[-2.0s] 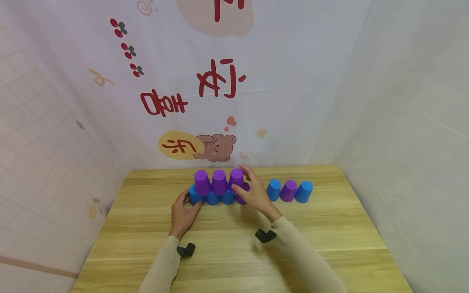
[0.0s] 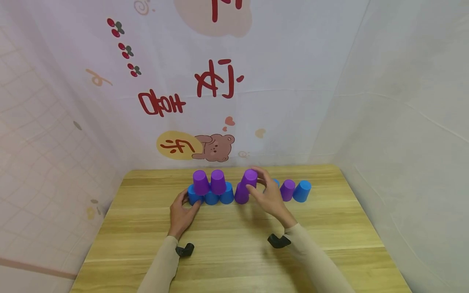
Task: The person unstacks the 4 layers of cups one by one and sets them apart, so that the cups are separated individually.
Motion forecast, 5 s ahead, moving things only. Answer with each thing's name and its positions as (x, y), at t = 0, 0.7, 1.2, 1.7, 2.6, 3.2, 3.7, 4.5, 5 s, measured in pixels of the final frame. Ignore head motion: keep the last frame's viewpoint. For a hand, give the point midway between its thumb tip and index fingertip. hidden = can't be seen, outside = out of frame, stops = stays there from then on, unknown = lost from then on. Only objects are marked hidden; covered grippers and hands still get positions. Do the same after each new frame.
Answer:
purple plastic cup: (248, 180) (276, 181) (303, 177) (320, 178) (323, 186) (319, 191) stops
right hand: (249, 178) (279, 178) (308, 175) (327, 175) (329, 182) (323, 187) (322, 188) (321, 189) (325, 181)

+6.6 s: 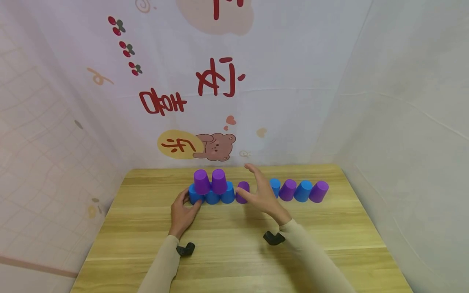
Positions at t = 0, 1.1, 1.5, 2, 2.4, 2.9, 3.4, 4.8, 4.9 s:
purple plastic cup: (218, 181) (219, 179) (218, 179) (219, 180) (220, 177) (236, 181) (253, 187) (275, 204) (275, 204)
right hand: (240, 177) (217, 177) (216, 177) (217, 177) (220, 174) (236, 178) (253, 185) (278, 203) (278, 203)

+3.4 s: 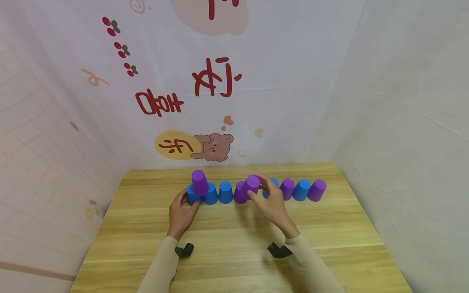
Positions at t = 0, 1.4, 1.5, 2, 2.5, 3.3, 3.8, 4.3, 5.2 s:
purple plastic cup: (251, 186) (273, 204) stops
right hand: (251, 185) (276, 202) (276, 202) (277, 202) (277, 201) (277, 201) (282, 196) (278, 188) (243, 174)

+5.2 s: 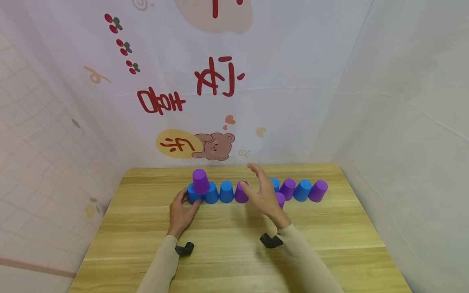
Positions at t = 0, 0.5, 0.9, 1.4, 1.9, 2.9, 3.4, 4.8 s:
purple plastic cup: (201, 181) (201, 181) (201, 181) (201, 181) (200, 181) (204, 180) (220, 180) (298, 183)
right hand: (244, 174) (225, 173) (214, 175) (204, 175) (199, 175) (202, 176) (220, 176) (302, 181)

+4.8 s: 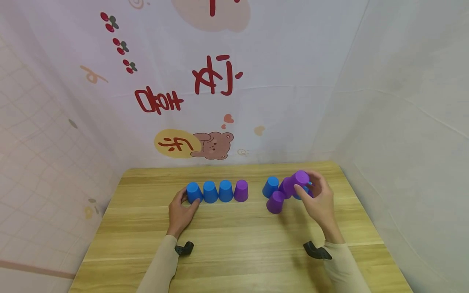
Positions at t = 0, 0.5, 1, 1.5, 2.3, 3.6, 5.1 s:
purple plastic cup: (297, 182) (297, 194) (293, 199) (291, 202) stops
right hand: (301, 180) (302, 191) (298, 197) (295, 199) (294, 201) (289, 191) (242, 185)

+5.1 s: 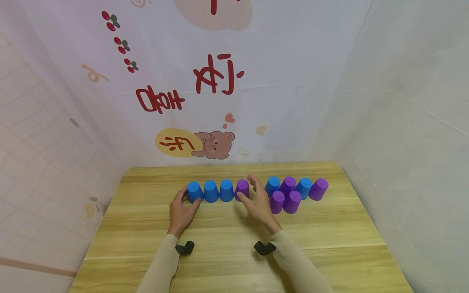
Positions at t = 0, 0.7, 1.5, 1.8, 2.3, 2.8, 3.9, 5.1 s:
purple plastic cup: (242, 190) (242, 190) (242, 190) (242, 190) (244, 186) (247, 187) (298, 189) (314, 198)
right hand: (243, 185) (242, 186) (242, 186) (241, 185) (243, 183) (246, 185) (301, 187) (317, 195)

